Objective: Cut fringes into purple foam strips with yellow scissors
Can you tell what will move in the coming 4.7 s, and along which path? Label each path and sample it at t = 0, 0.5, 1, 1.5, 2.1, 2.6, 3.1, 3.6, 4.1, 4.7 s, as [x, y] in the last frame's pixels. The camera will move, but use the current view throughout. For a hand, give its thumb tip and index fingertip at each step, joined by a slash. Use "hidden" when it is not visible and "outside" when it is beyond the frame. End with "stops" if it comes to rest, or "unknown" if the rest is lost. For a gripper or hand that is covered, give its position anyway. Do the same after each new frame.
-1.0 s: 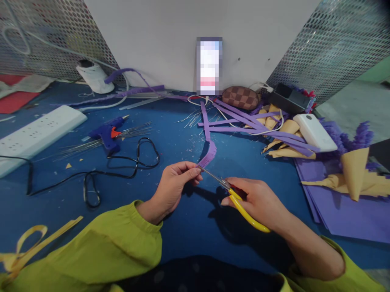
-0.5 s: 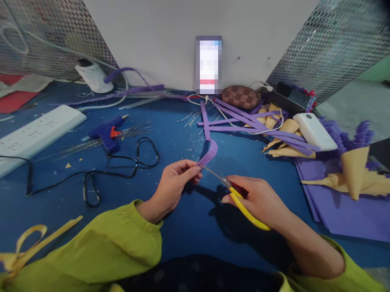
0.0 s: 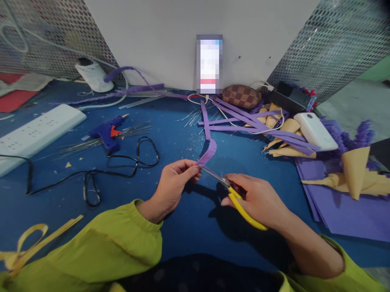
right hand: [220, 199]/[222, 183] [220, 198]/[225, 190] [221, 198]/[228, 195] [220, 198]/[226, 189] [220, 198]/[223, 188] [221, 199]/[227, 193] [221, 201]/[229, 195] [220, 199]/[229, 195] [220, 198]/[223, 182] [221, 194]/[222, 180]

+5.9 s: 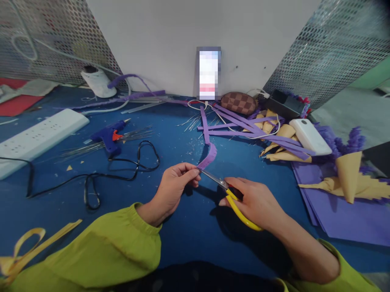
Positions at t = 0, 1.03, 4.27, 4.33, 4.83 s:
yellow and red handled scissors: [229, 192] [243, 167] [276, 156] [277, 156] [277, 161]
purple foam strip: [207, 138] hidden [121, 112] stops
right hand: [221, 196]/[223, 185] [237, 169]/[251, 159] [273, 146]/[265, 143] [273, 146]/[265, 143] [272, 152]/[263, 150]

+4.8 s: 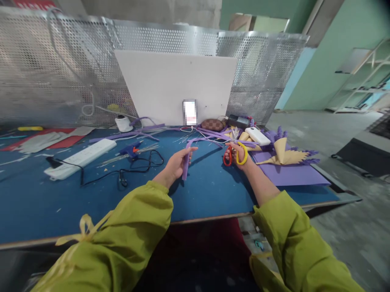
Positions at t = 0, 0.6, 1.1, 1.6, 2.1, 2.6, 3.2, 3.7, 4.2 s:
yellow and red handled scissors: [235, 148] [231, 150] [229, 151] [227, 151] [225, 152] [217, 156] [221, 156] [220, 157] [220, 166]
purple foam strip: [194, 141] [201, 175] [197, 185] [203, 194] [179, 196] [188, 214] [187, 210] [181, 205] [182, 194]
left hand: [191, 148]/[196, 149] [206, 181]/[211, 180] [196, 203]/[203, 205] [210, 181]/[213, 183] [208, 167]/[207, 170] [214, 168]/[212, 173] [212, 167]/[212, 170] [202, 155]/[203, 157] [202, 155]/[202, 158]

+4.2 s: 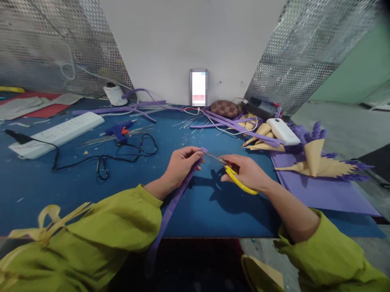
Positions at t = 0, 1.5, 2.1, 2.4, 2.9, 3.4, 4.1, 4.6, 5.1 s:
right hand: [218, 179]/[218, 162] [219, 178]/[218, 165] [218, 177]/[219, 167] [219, 177]/[223, 173] [218, 179]/[218, 163] [218, 179]/[221, 170] [218, 177]/[226, 173] stops

